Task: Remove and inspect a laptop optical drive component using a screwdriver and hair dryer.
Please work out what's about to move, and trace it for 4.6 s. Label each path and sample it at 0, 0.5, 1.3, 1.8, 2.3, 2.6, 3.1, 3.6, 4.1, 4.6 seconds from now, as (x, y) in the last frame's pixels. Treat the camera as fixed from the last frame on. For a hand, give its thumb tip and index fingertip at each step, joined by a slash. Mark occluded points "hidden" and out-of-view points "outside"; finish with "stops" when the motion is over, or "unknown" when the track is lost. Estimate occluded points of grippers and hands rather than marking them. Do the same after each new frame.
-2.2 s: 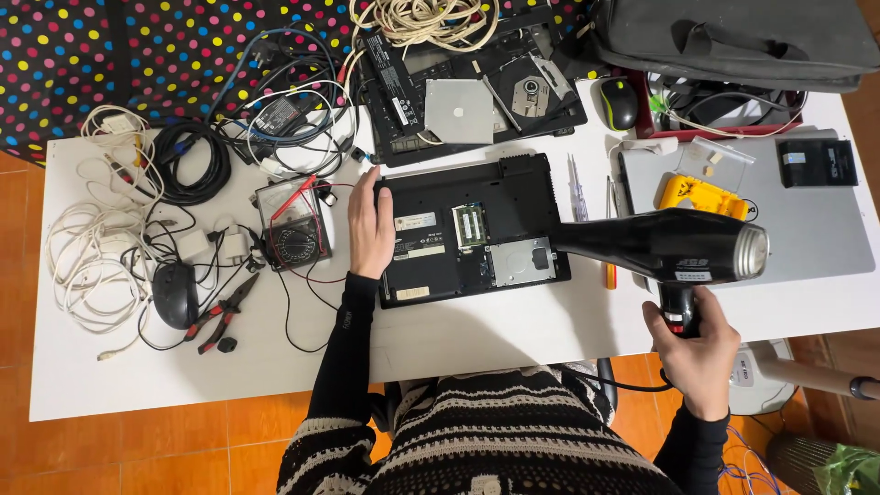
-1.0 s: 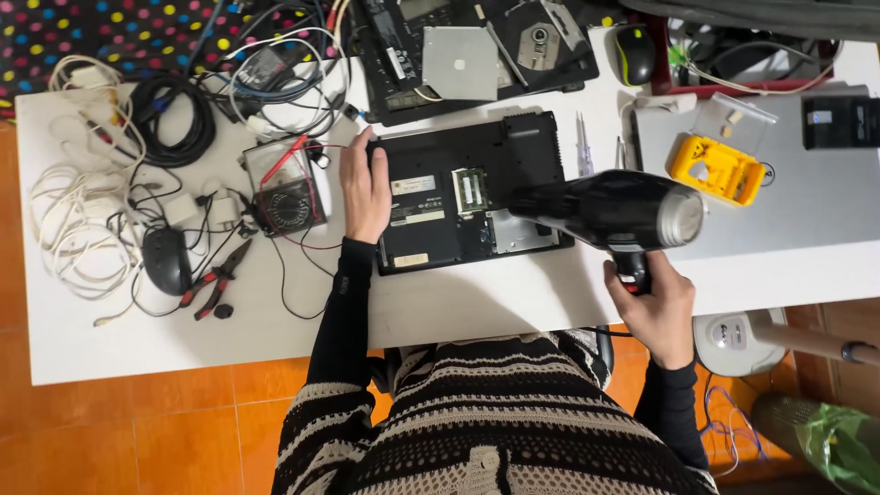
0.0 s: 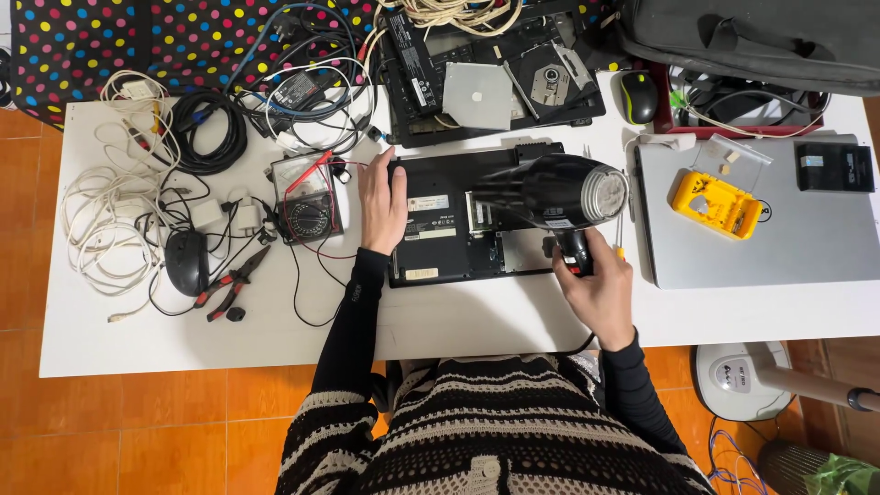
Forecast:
black hair dryer: (553, 193) (546, 201) (574, 238) (659, 286) (698, 276) (643, 269) (606, 237) (553, 207) (466, 195) (559, 207)
left hand: (399, 170)/(390, 149) (398, 170)/(391, 149) (396, 165)/(390, 144) (386, 170)/(374, 145) (378, 171)/(372, 148) (377, 173)/(371, 149) (372, 174)/(369, 152) (355, 176)/(361, 149) (322, 176)/(347, 140) (321, 168)/(350, 137)
right hand: (557, 254)/(570, 236) (554, 259)/(566, 228) (578, 289)/(587, 274) (649, 347)/(661, 337) (669, 334)/(684, 334) (629, 328)/(642, 316) (598, 294)/(609, 277) (562, 264)/(572, 242) (505, 250)/(504, 226) (573, 266)/(583, 238)

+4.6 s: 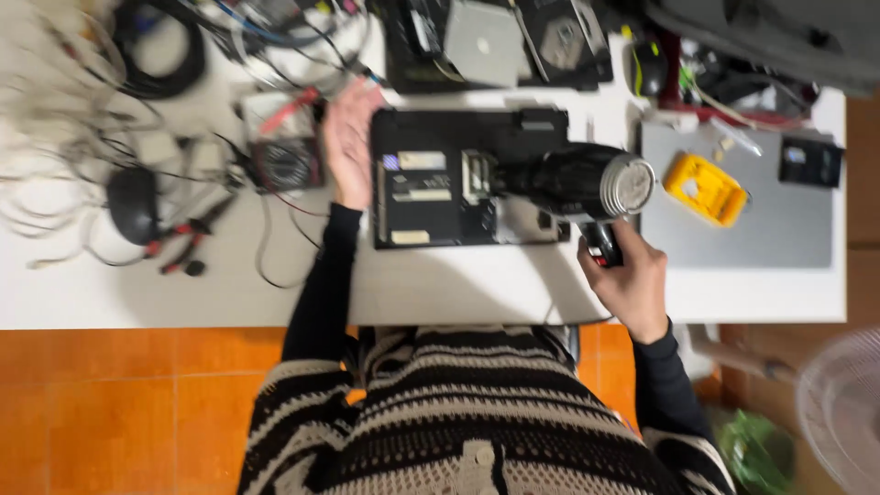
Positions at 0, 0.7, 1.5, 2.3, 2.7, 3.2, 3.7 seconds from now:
black hair dryer: (577, 182) (569, 183) (580, 196) (613, 244) (625, 247) (651, 272) (547, 147)
left hand: (326, 110)/(360, 78) (343, 105)/(372, 76) (342, 95)/(363, 56) (336, 106)/(355, 68) (330, 108)/(351, 74) (318, 107)/(339, 72) (297, 107)/(320, 70)
right hand: (583, 245)/(597, 217) (577, 237)/(593, 209) (583, 264)/(601, 230) (597, 297)/(615, 283) (614, 303)/(628, 302) (627, 307)/(646, 302) (555, 208)/(572, 182)

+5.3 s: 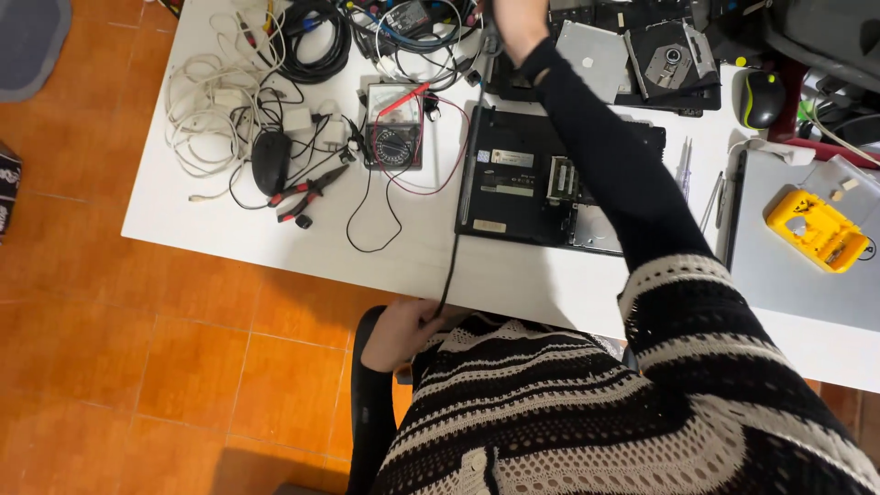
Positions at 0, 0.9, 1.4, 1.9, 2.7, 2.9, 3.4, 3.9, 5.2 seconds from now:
black optical drive body: (667, 60) (667, 60) (667, 60) (667, 60) (667, 60) (667, 60) (667, 60) (708, 7) (478, 92)
left hand: (443, 321)/(436, 317) (430, 323)/(422, 320) (411, 315)/(411, 311) (455, 254)/(457, 225) (512, 80)/(509, 55) (491, 80)/(489, 56) (486, 71)/(482, 51) (494, 55)/(490, 35) (403, 77)/(463, 28)

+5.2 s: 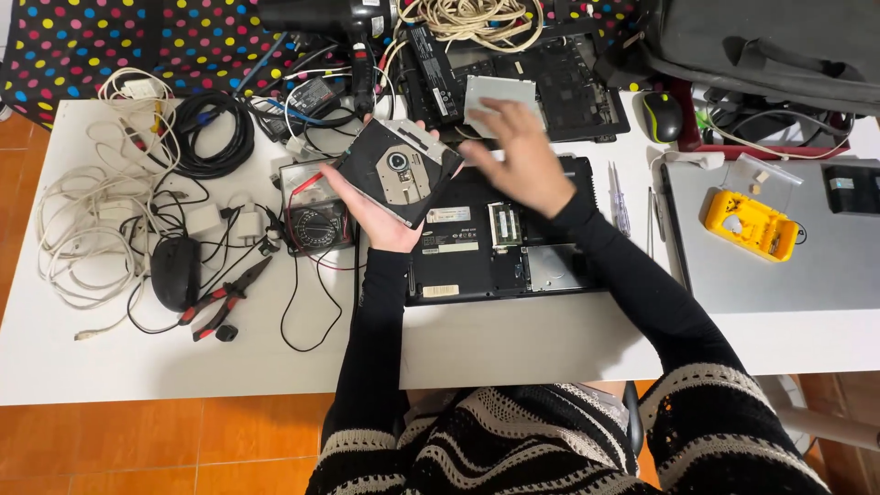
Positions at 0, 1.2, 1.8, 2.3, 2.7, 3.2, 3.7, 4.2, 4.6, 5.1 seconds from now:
black optical drive body: (397, 170) (400, 178) (399, 184) (433, 188) (426, 195) (426, 192) (429, 192) (429, 194) (433, 197) (451, 209)
silver drive cover plate with yellow label: (498, 102) (540, 73) (521, 125) (432, 159) (423, 175) (421, 178) (429, 180) (430, 184) (434, 191) (456, 205)
left hand: (320, 166)/(373, 112) (315, 174)/(380, 119) (314, 174)/(378, 120) (354, 171)/(398, 126) (335, 173)/(398, 125) (334, 171)/(397, 123) (366, 165)/(400, 127) (370, 171)/(399, 130) (373, 173)/(413, 141) (353, 181)/(431, 173)
right hand: (464, 159)/(474, 110) (603, 45)/(607, 47) (566, 75)/(561, 61) (478, 131)/(463, 126) (466, 151)/(454, 147) (462, 154)/(452, 149) (459, 159)/(454, 152) (460, 164)/(460, 145) (458, 170)/(461, 145) (460, 171)/(451, 174)

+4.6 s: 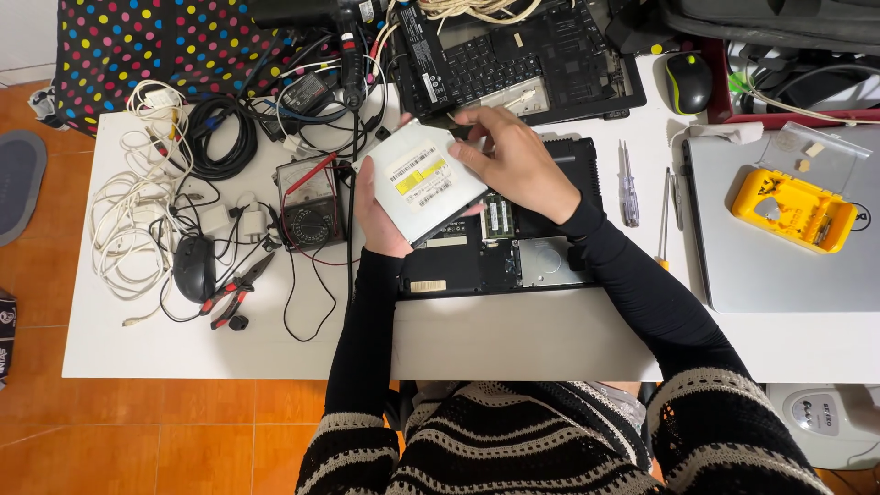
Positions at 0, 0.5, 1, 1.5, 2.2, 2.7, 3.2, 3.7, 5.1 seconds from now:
black optical drive body: (421, 182) (440, 193) (433, 139) (449, 178) (410, 158) (398, 160) (409, 160) stops
silver drive cover plate with yellow label: (418, 177) (440, 191) (433, 136) (449, 176) (413, 158) (400, 159) (410, 160) stops
left hand: (367, 156)/(410, 119) (351, 165)/(434, 151) (384, 158)/(416, 142) (395, 164)/(424, 158) (323, 184)/(386, 134) (325, 168)/(384, 127) (343, 161)/(406, 129) (343, 161)/(409, 130) (354, 166)/(413, 138)
right hand: (455, 150)/(460, 122) (452, 152)/(447, 154) (473, 118)/(482, 88) (462, 222)/(467, 84) (417, 228)/(424, 110) (409, 225)/(418, 121) (413, 226)/(419, 124) (416, 227)/(421, 125) (420, 232)/(417, 125)

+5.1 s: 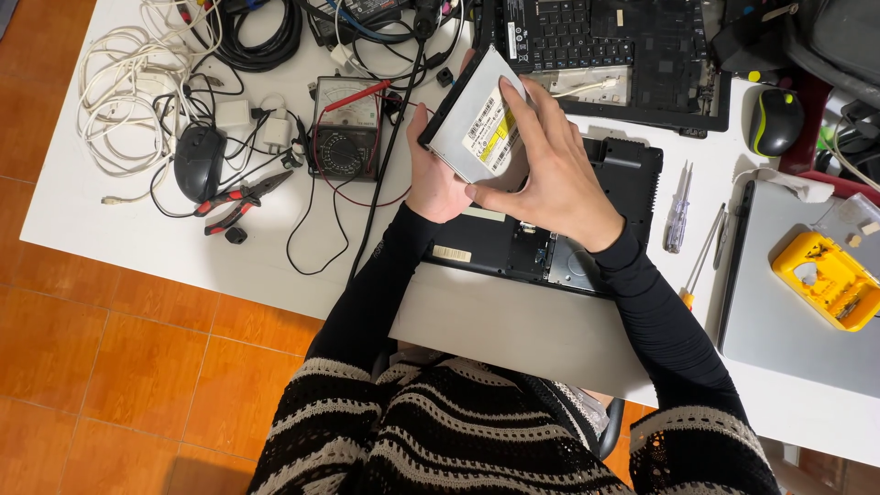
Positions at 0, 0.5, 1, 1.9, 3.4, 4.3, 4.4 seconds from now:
black optical drive body: (478, 122) (478, 122) (477, 124) (476, 122) (511, 87) (518, 85) (520, 85)
silver drive cover plate with yellow label: (481, 124) (481, 124) (480, 126) (479, 124) (514, 90) (522, 93) (523, 94)
left hand: (418, 109)/(487, 94) (420, 108)/(486, 96) (419, 109)/(484, 93) (417, 112)/(482, 97) (468, 121)/(485, 107) (475, 131)/(463, 130) (477, 132)/(465, 127)
right hand: (473, 200)/(508, 82) (473, 200)/(506, 84) (471, 201)/(503, 85) (473, 199)/(502, 84) (491, 157)/(552, 47) (484, 150)/(571, 54) (485, 149)/(574, 56)

